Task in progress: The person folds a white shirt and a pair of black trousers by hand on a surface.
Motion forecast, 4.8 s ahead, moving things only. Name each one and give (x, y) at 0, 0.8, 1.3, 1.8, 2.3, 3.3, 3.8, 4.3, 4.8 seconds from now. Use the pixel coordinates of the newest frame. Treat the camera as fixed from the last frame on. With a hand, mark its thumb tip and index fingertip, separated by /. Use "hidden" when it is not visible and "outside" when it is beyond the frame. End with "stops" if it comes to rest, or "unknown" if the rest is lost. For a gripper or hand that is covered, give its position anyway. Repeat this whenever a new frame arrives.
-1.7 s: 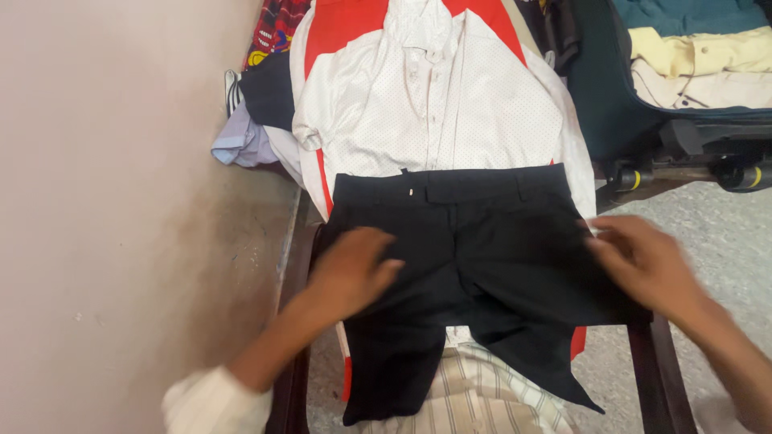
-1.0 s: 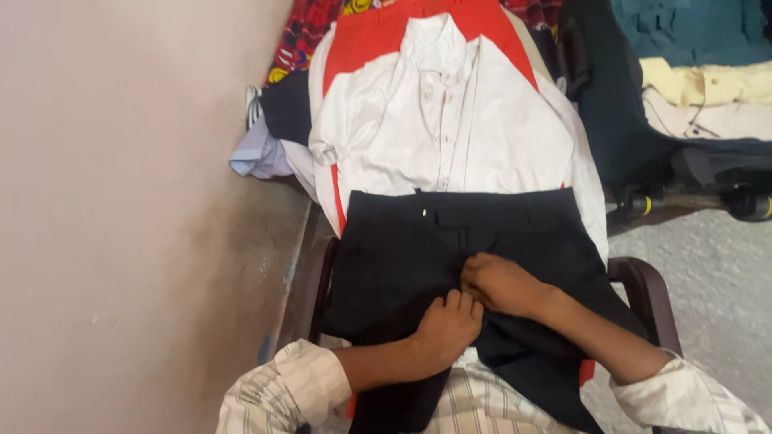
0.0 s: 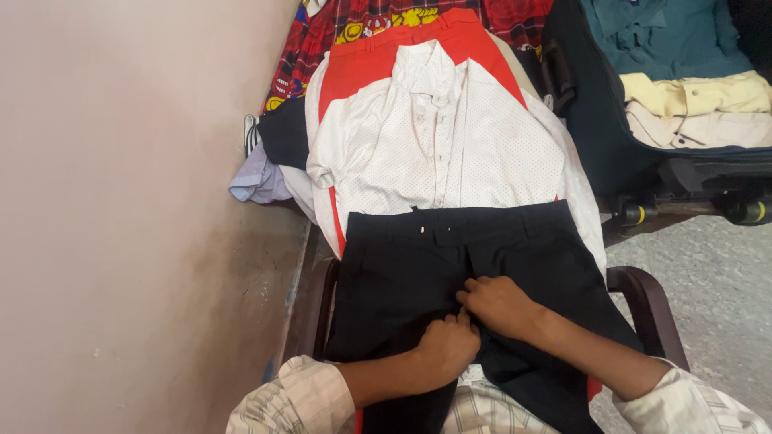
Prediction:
left hand: (463, 350)/(460, 335) (463, 352)/(461, 343) (470, 324)/(454, 324) (436, 225)/(433, 216) (441, 237)/(441, 234) (446, 228)/(443, 229) (430, 240)/(421, 234) (443, 233)/(435, 235) (442, 236)/(439, 233)
right hand: (473, 307)/(469, 300) (471, 284)/(468, 277) (441, 235)/(459, 223) (478, 219)/(482, 231) (453, 243)/(462, 227) (457, 239)/(464, 243) (458, 237)/(467, 225) (458, 240)/(460, 232) (447, 244)/(452, 238)

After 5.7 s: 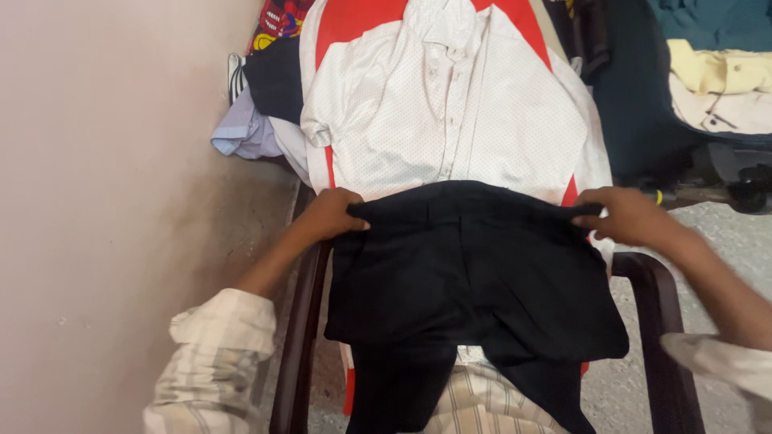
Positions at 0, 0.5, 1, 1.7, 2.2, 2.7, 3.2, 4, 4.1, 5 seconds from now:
black trousers: (468, 301) (464, 131) (451, 173) (468, 189) (462, 176) (439, 164) (401, 180) (397, 186) (398, 189) (372, 166)
left hand: (366, 224)/(362, 206) (353, 43)/(328, 15) (403, 361)/(410, 305) (575, 252)/(546, 219) (553, 165)/(545, 160) (540, 101)/(530, 95) (342, 137)/(341, 137) (377, 254)/(342, 208) (373, 249)/(340, 218) (382, 216)/(378, 204)
right hand: (576, 223)/(578, 211) (590, 48)/(605, 43) (553, 294)/(581, 262) (565, 385)/(563, 341) (588, 366)/(585, 344) (520, 395)/(517, 362) (415, 394)/(388, 359) (436, 250)/(450, 233) (435, 243)/(437, 239) (448, 112)/(440, 120)

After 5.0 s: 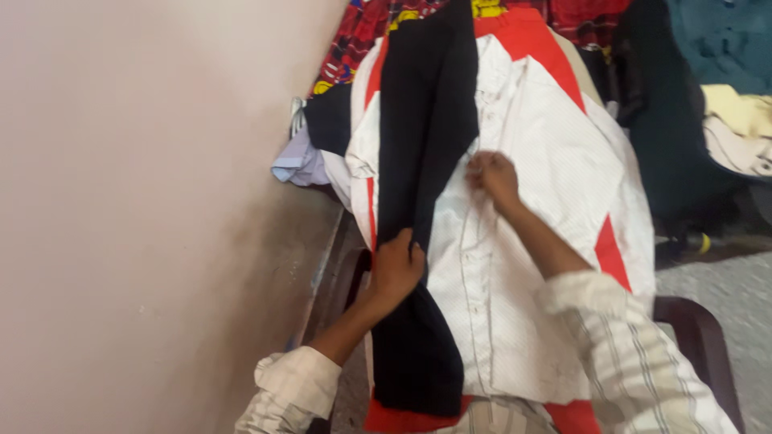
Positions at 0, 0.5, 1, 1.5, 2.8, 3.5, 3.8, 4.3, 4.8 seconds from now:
black trousers: (408, 199) (421, 198) (519, 151) (538, 146) (513, 280) (570, 325) (505, 167) (495, 204) (495, 205)
left hand: (416, 245)/(412, 233) (428, 330)/(418, 297) (468, 323)/(464, 321) (538, 407)/(526, 391) (470, 217)/(483, 188) (384, 257)/(378, 263) (400, 78)/(393, 71) (479, 275)/(464, 269) (476, 275)/(476, 269)
right hand: (480, 152)/(473, 159) (472, 107)/(463, 107) unknown

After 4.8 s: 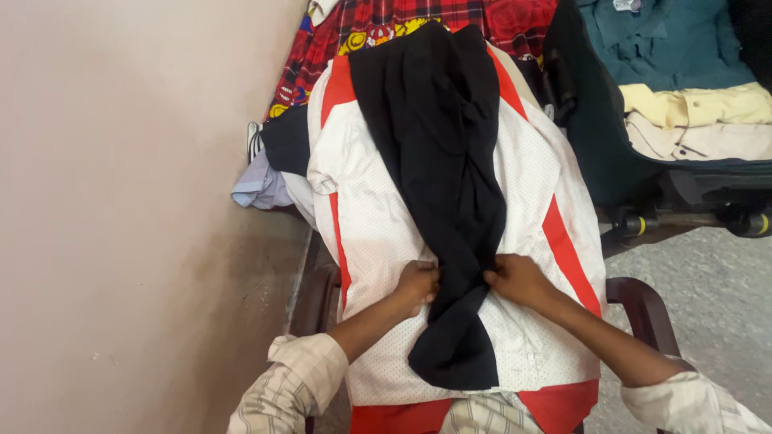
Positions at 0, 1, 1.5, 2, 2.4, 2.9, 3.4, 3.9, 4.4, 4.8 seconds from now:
black trousers: (449, 199) (442, 164) (440, 181) (442, 183) (440, 186) (440, 182) (441, 198) (447, 199) (444, 184) (449, 183)
left hand: (439, 268)/(440, 263) (404, 262)/(410, 268) (385, 301)/(373, 264) (385, 353)/(370, 326) (423, 338)/(411, 311) (508, 313)/(509, 316) (509, 278)/(512, 282) (513, 269)/(535, 283) (464, 288)/(464, 288) (364, 225)/(362, 229)
right hand: (484, 268)/(495, 270) (590, 216)/(602, 197) (460, 264)/(443, 258) (450, 320)/(451, 319) (618, 254)/(640, 232) (616, 242)/(630, 233) (529, 377)/(522, 352) (548, 238)/(540, 243) (588, 278)/(581, 244) (626, 292)/(609, 277)

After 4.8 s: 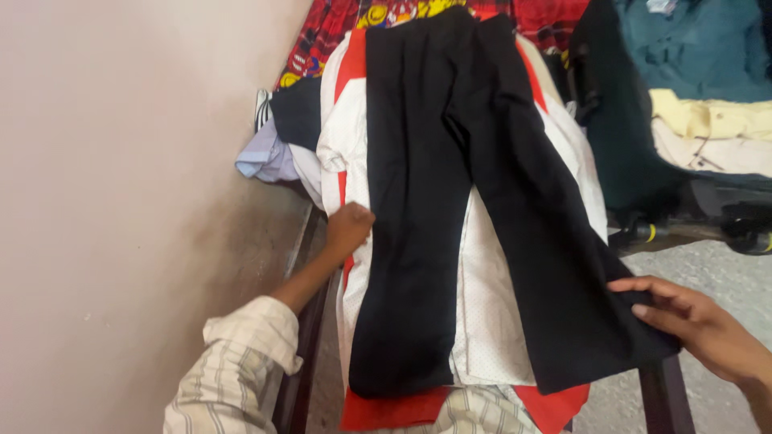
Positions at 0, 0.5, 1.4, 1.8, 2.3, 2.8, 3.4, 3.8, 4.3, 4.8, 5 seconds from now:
black trousers: (464, 181) (463, 195) (457, 178) (457, 181) (457, 186) (455, 178) (452, 173) (448, 178) (466, 179) (465, 182) (453, 179)
left hand: (371, 214)/(368, 217) (359, 111)/(352, 108) (382, 103)/(374, 80) (373, 203)/(373, 175) (361, 168)/(351, 171) (434, 148)/(428, 142) (459, 118)/(451, 108) (452, 113)/(463, 104) (467, 139)/(470, 124) (471, 188)/(465, 157) (455, 251)/(453, 228)
right hand: (632, 310)/(615, 293) (582, 150)/(582, 142) (522, 79)/(534, 68) (544, 176)/(548, 153) (461, 149)/(466, 124) (475, 167)/(486, 155) (464, 175)/(480, 152) (454, 163)/(459, 172) (489, 229)/(497, 223) (535, 388)/(547, 340) (556, 388)/(554, 361)

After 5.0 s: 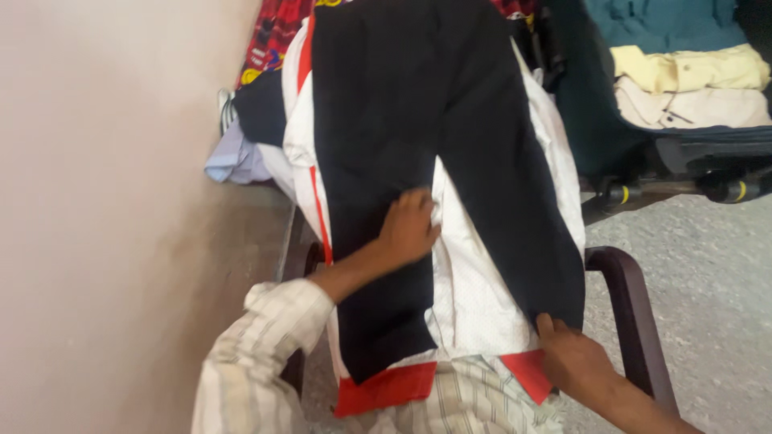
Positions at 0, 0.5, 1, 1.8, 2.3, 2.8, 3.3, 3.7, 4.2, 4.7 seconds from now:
black trousers: (428, 157) (424, 176) (429, 177) (433, 194) (425, 187) (434, 183) (434, 189) (428, 194) (431, 196) (434, 196)
left hand: (437, 229)/(433, 206) (403, 365)/(412, 341) (421, 362)/(433, 310) (446, 395)/(462, 370) (442, 397)/(450, 379) (451, 179)/(455, 174) (425, 192)/(431, 175) (431, 279)/(440, 251) (399, 349)/(391, 340) (388, 399)/(382, 383)
right hand: (548, 353)/(544, 326) (538, 367)/(525, 329) (508, 369)/(496, 336) (489, 377)/(479, 361) (483, 375)/(477, 360) (512, 286)/(521, 277) (541, 299)/(557, 285) (451, 288)/(462, 288) (456, 296)/(459, 309) (441, 163)/(446, 173)

